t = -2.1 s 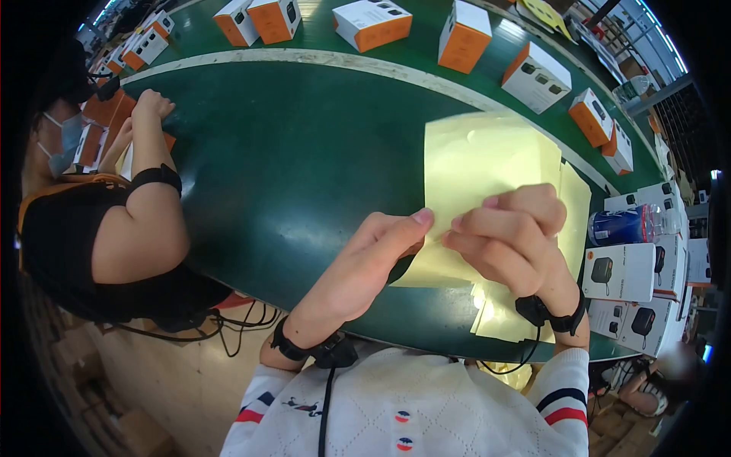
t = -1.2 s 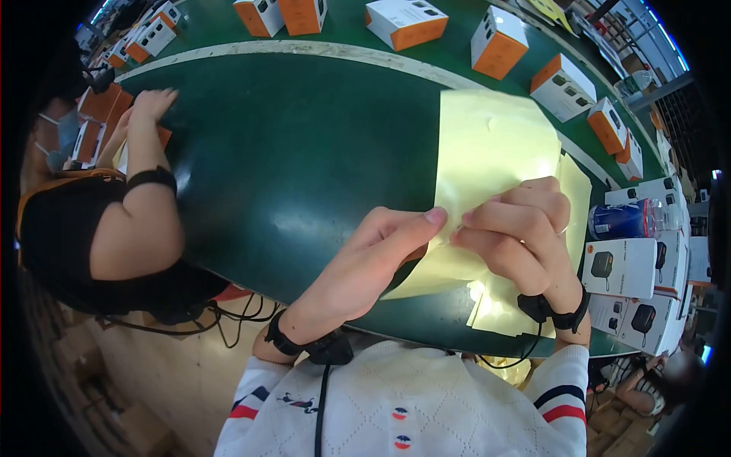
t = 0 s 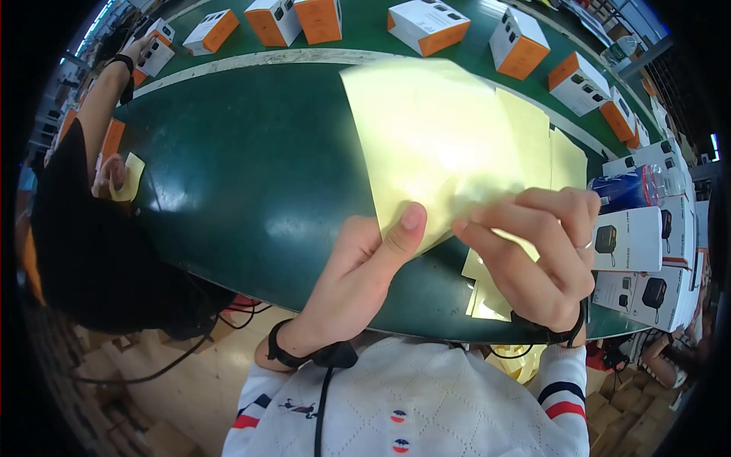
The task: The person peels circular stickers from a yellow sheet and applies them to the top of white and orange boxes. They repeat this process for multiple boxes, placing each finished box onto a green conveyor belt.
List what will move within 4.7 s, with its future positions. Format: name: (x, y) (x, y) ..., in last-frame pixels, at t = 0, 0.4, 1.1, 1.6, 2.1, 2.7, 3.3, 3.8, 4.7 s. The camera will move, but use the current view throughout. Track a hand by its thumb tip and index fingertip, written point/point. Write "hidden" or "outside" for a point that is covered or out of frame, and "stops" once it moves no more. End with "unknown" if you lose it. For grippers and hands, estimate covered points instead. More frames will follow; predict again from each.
yellow sticker sheet: (428, 154) (462, 166) (360, 207) (417, 108) (438, 149) (442, 156) (350, 188) (355, 203) (412, 258)
white and orange box: (520, 43) (520, 43) (551, 57) (519, 294) (497, 339) (500, 310) (496, 79) (633, 124) (633, 124)
white and orange box: (319, 19) (319, 19) (319, 19) (319, 19) (319, 19) (319, 19) (319, 19) (467, 1) (502, 154)
clear round sticker: hidden hidden (577, 17) (615, 61) (529, 309) hidden hidden hidden hidden
left hand: (412, 200)/(439, 227) (406, 188)/(447, 219) (314, 187)/(285, 141) (464, 310)/(377, 116) (456, 315)/(456, 261) (455, 321)/(458, 262) (322, 208)/(315, 160) (337, 223)/(312, 161) (397, 288)/(415, 236)
right hand: (482, 249)/(473, 226) (491, 247)/(484, 227) (549, 59)/(579, 21) (511, 275)/(611, 80) (536, 336)/(552, 315) (525, 270)/(540, 252) (532, 66)/(523, 56) (470, 14)/outside (516, 293)/(526, 269)

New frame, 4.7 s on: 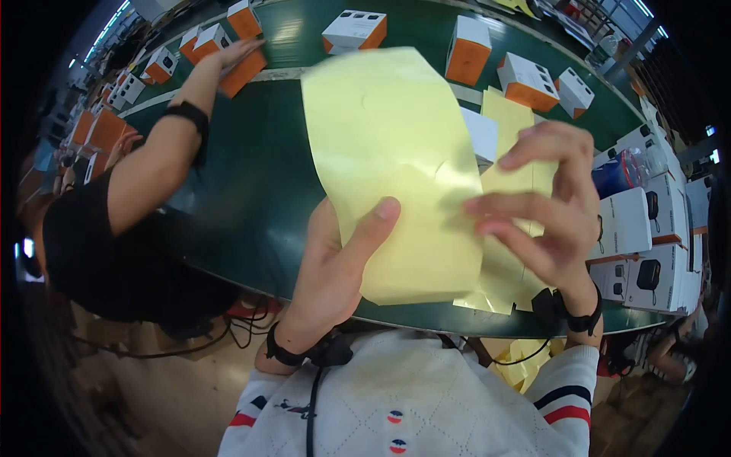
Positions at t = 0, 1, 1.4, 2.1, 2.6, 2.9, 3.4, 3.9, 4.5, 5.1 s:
yellow sticker sheet: (400, 183) (389, 178) (385, 186) (392, 209) (323, 173) (354, 122) (330, 83) (358, 178) (302, 82) (302, 75)
white and orange box: (468, 50) (468, 50) (468, 50) (468, 50) (538, 71) (478, 94) (378, 249) (362, 270) (345, 229) (415, 228)
clear round sticker: hidden hidden hidden hidden hidden outside (316, 447) (383, 373) (463, 254) hidden
left hand: (389, 196)/(403, 174) (362, 184)/(387, 170) (359, 174)/(378, 152) (365, 179)/(380, 159) (302, 168)/(296, 137) (367, 174)/(365, 124) (394, 281)/(376, 164) (379, 297)/(345, 157) (381, 295)/(347, 144) (396, 299)/(349, 138)
right hand: (484, 217)/(486, 192) (458, 236)/(439, 212) (452, 223)/(431, 213) (508, 123)/(511, 99) (541, 56)/(567, 31) (533, 125)/outside (382, 336)/(327, 211) (466, 295)/(460, 256) (492, 272)/(496, 236) (447, 238)/(441, 194)

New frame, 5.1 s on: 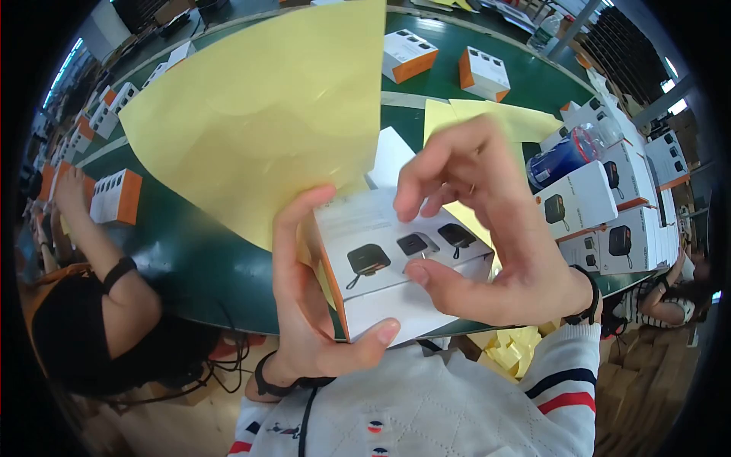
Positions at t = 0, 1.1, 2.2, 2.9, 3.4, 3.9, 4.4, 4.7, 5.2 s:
yellow sticker sheet: (268, 126) (235, 203) (252, 223) (217, 257) (222, 258) (254, 277) (276, 293) (275, 307) (301, 333)
white and orange box: (400, 263) (363, 49) (407, 60) stops
single yellow backing sheet: (514, 119) (514, 119) (500, 118) (491, 128) (490, 125) (492, 210) (526, 244) (537, 235) (523, 221)
stack of yellow sheets: (474, 211) (474, 211) (474, 211) (474, 211) (474, 211) (474, 211) (461, 224) (481, 225) (487, 237)
left hand: (390, 320)/(320, 179) (231, 232)/(229, 188) (260, 284)/(260, 241) (224, 303)/(222, 269) (226, 302)/(223, 270) (254, 323)/(252, 290) (276, 340)/(274, 306) (274, 352)/(268, 316) (293, 354)/(211, 313)
right hand: (426, 260)/(416, 226) (380, 31)/(372, 38) (514, 132)/(493, 94) (530, 143)/(499, 109) (512, 129)/(497, 114) (508, 278)/(486, 276) (457, 291)/(410, 291) (465, 311)/(445, 279) (447, 314)/(448, 301)

